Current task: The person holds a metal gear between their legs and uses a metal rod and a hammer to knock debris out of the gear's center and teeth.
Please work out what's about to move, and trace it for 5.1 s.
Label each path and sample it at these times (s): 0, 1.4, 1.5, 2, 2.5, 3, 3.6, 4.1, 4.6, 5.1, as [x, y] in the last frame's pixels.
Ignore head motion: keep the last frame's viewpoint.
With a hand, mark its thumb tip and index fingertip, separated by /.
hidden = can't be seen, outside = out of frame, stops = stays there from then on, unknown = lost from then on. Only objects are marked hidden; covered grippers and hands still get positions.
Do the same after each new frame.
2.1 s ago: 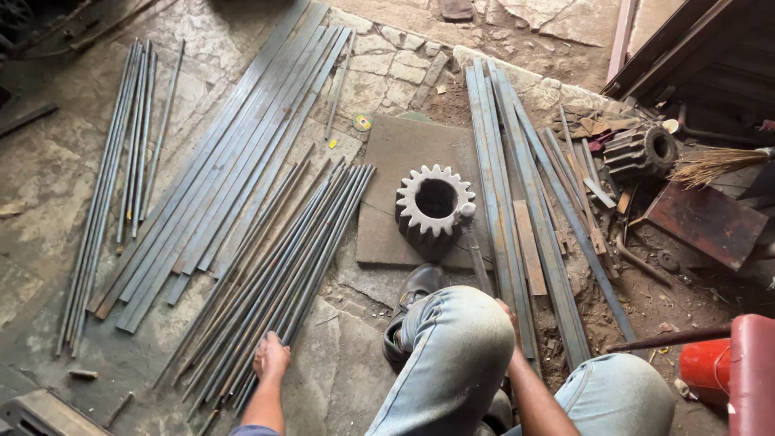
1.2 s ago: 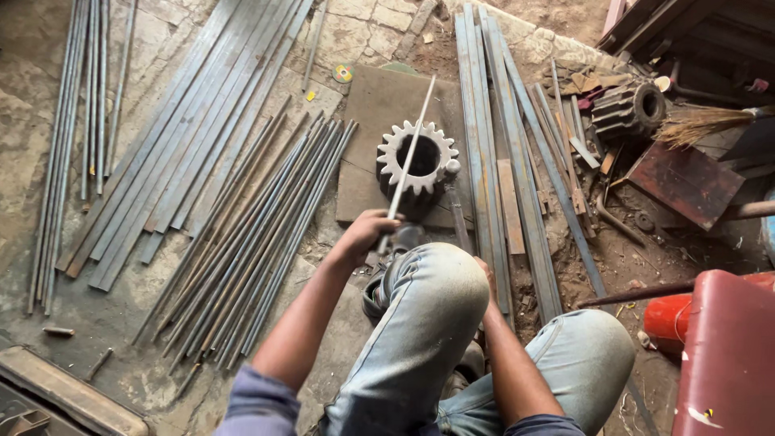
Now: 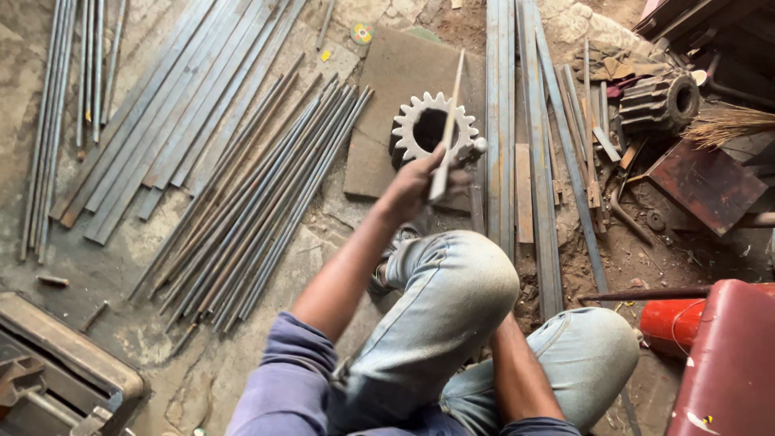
hammer: [476, 191] [457, 190] [462, 214] [471, 228] [459, 188] [480, 127] [559, 82] [468, 141] [491, 210] [476, 218]
round steel rod: [451, 124] [435, 139] [446, 130] [454, 107] [408, 153] [390, 191] [386, 197] [393, 200] [429, 31] [408, 178]
left hand: [435, 154]/[452, 171] [432, 179]/[442, 191] [444, 160]/[458, 178] [457, 131]/[476, 151] [400, 185]/[406, 193] [350, 275]/[352, 278] [343, 288]/[344, 291] [344, 293]/[339, 294] [409, 157]/[406, 143] [385, 220]/[384, 243]
right hand: [470, 255]/[469, 264] [457, 257]/[461, 267] [457, 253]/[461, 264] [459, 257]/[460, 269] [464, 253]/[463, 266] [480, 191]/[476, 203] [523, 150]/[504, 163] [472, 183]/[477, 196] [488, 236]/[497, 248] [475, 244]/[484, 256]

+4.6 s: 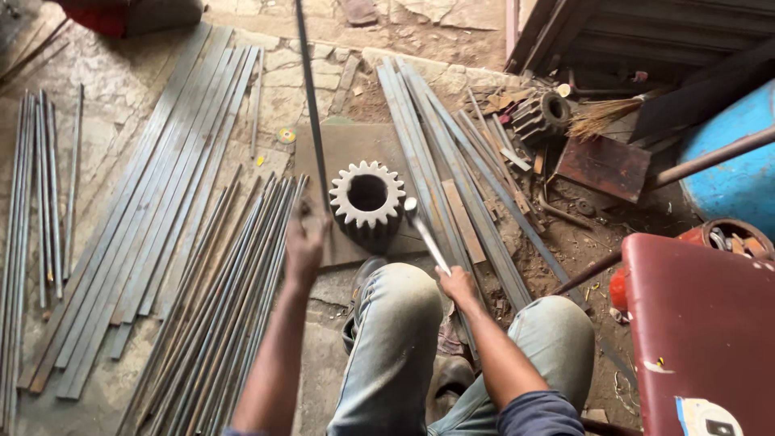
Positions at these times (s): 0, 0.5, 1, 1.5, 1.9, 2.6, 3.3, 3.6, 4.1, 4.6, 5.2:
hammer: [429, 241] [419, 252] [420, 251] [422, 260] [415, 258] [392, 175] [375, 131] [386, 191] [424, 227] [413, 241] [408, 235]
round steel rod: [314, 115] [347, 235] [343, 201] [353, 157] [348, 163] [337, 217] [328, 277] [328, 283] [217, 264] [14, 238] hidden
left hand: [323, 222]/[319, 210] [334, 281]/[340, 303] [345, 228]/[353, 240] [369, 193]/[391, 192] [362, 199]/[382, 204] [327, 302]/[334, 316] [304, 389]/[313, 409] [305, 399]/[314, 424] [244, 363]/[243, 388] [143, 281]/[115, 277] [239, 363]/[219, 355]
right hand: [433, 265]/[447, 273] [425, 276]/[438, 285] [426, 292]/[435, 294] [413, 287]/[420, 296] [418, 276]/[422, 289] [401, 234]/[404, 243] [390, 181]/[390, 195] [398, 227]/[410, 235] [413, 260]/[426, 271] [423, 270]/[434, 282] [427, 274]/[436, 288]

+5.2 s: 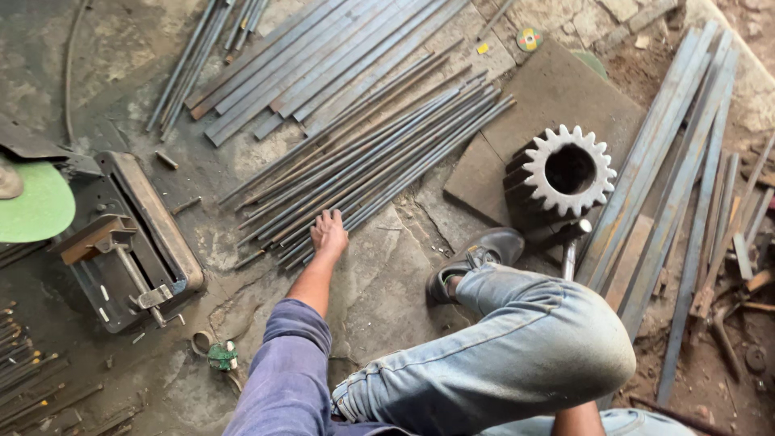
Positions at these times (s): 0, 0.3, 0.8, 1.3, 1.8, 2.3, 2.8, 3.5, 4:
hammer: [569, 258] [564, 252] [567, 264] [569, 275] [569, 276] [581, 274] outside [747, 170] [572, 176]
round steel rod: hidden hidden [413, 175] [473, 191] [614, 182] [525, 196] [486, 214] [457, 223] [443, 217]
left hand: [345, 232]/[336, 214] [344, 227]/[341, 219] [352, 235]/[347, 228] [420, 247]/[420, 254] [603, 186]/[614, 204] [484, 236]/[481, 250] [409, 269]/[401, 283] [374, 281]/[364, 297] [365, 286]/[355, 304]
right hand: [556, 306]/[551, 323] [556, 309]/[550, 325] [547, 307]/[540, 322] [552, 310]/[542, 322] [551, 312]/[540, 323] [567, 311]/[550, 319] outside [708, 220]/[662, 220] [563, 214]/[555, 232]

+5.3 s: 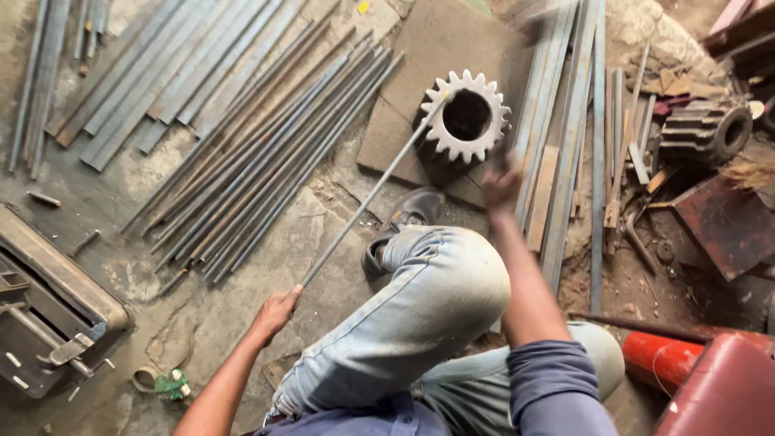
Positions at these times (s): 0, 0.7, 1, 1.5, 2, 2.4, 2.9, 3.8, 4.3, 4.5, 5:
hammer: [518, 91] [524, 86] [522, 69] [478, 121] [543, 83] [554, 63] [487, 117] [734, 87] [560, 86] [671, 81] [457, 109]
round steel rod: [368, 200] [371, 197] [375, 194] [378, 187] [373, 191] [372, 193] [369, 196] [381, 186] [376, 202] [385, 190] [378, 197]
left hand: [298, 284]/[288, 309] [304, 288]/[300, 307] [306, 284]/[301, 296] [318, 272]/[314, 277] [310, 280]/[304, 286] [309, 278]/[303, 282] [305, 289]/[301, 291] [315, 269]/[315, 289] [322, 277]/[319, 297] stops
right hand: [519, 137]/[510, 137] [503, 134]/[494, 145] [512, 129]/[498, 144] [483, 165]/[479, 177] [517, 143]/[505, 152] [539, 127]/[516, 146] [482, 163]/[480, 178] [630, 119]/[604, 110] [537, 145]/[514, 161] [622, 119]/[589, 119] [473, 155]/[476, 171]

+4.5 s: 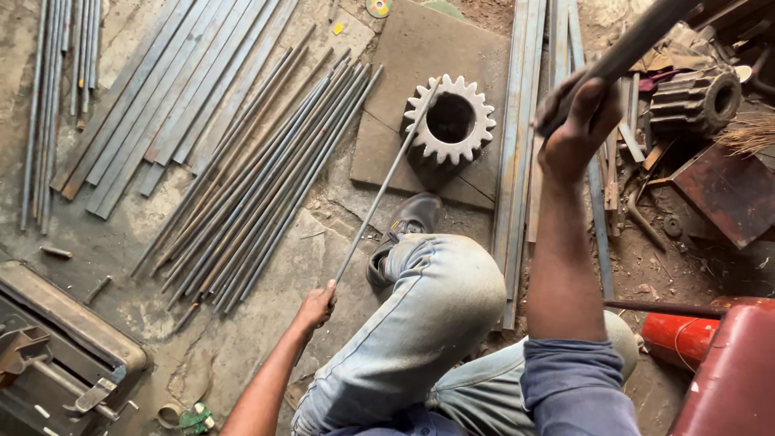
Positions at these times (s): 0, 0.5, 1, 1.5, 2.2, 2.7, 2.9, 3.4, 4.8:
hammer: [630, 48] [435, 107] [463, 104] [568, 37] [583, 12] [503, 142] [490, 167] [495, 208] [523, 103]
round steel rod: [379, 196] [373, 203] [378, 196] [375, 198] [370, 202] [380, 201] [400, 166] [502, 92] [427, 128]
left hand: [331, 280]/[328, 305] [330, 283]/[333, 309] [332, 285]/[329, 308] [325, 289]/[322, 316] [320, 290]/[314, 318] [330, 282]/[325, 303] [376, 232]/[376, 233] [493, 119]/[513, 140] [374, 222]/[378, 234]
right hand: [588, 93]/[559, 98] [457, 149]/[464, 165] [474, 145]/[474, 151] [519, 102]/[509, 108] [537, 68]/[521, 75] [489, 179]/[490, 200] [488, 209]/[493, 226] [489, 218]/[491, 234] [505, 167]/[492, 177]

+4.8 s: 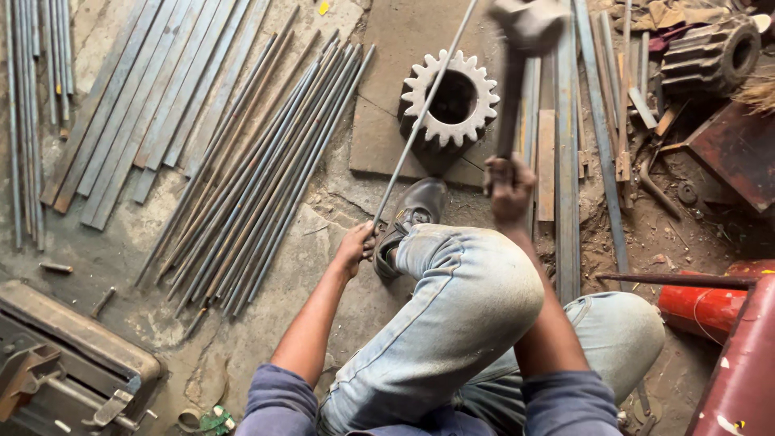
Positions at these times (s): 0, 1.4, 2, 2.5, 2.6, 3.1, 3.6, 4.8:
hammer: [513, 94] [474, 177] [476, 178] [488, 152] [504, 135] [455, 119] [472, 164] [478, 157]
round steel rod: [418, 124] [476, 80] [490, 65] [422, 126] [420, 126] [409, 132] [451, 102] [454, 95]
left hand: [371, 223]/[376, 234] [476, 123]/[490, 150] [492, 117]/[518, 125] [400, 204]/[407, 221] [391, 215]/[398, 231] [371, 232]/[379, 245] [440, 167]/[451, 183] [440, 154]/[455, 179]
right hand: [499, 162]/[487, 171] [480, 208]/[494, 213] [476, 209]/[479, 220] [496, 198]/[489, 221] [509, 189]/[496, 206] [469, 164]/[469, 172] [481, 205]/[481, 222] [485, 207]/[482, 224]

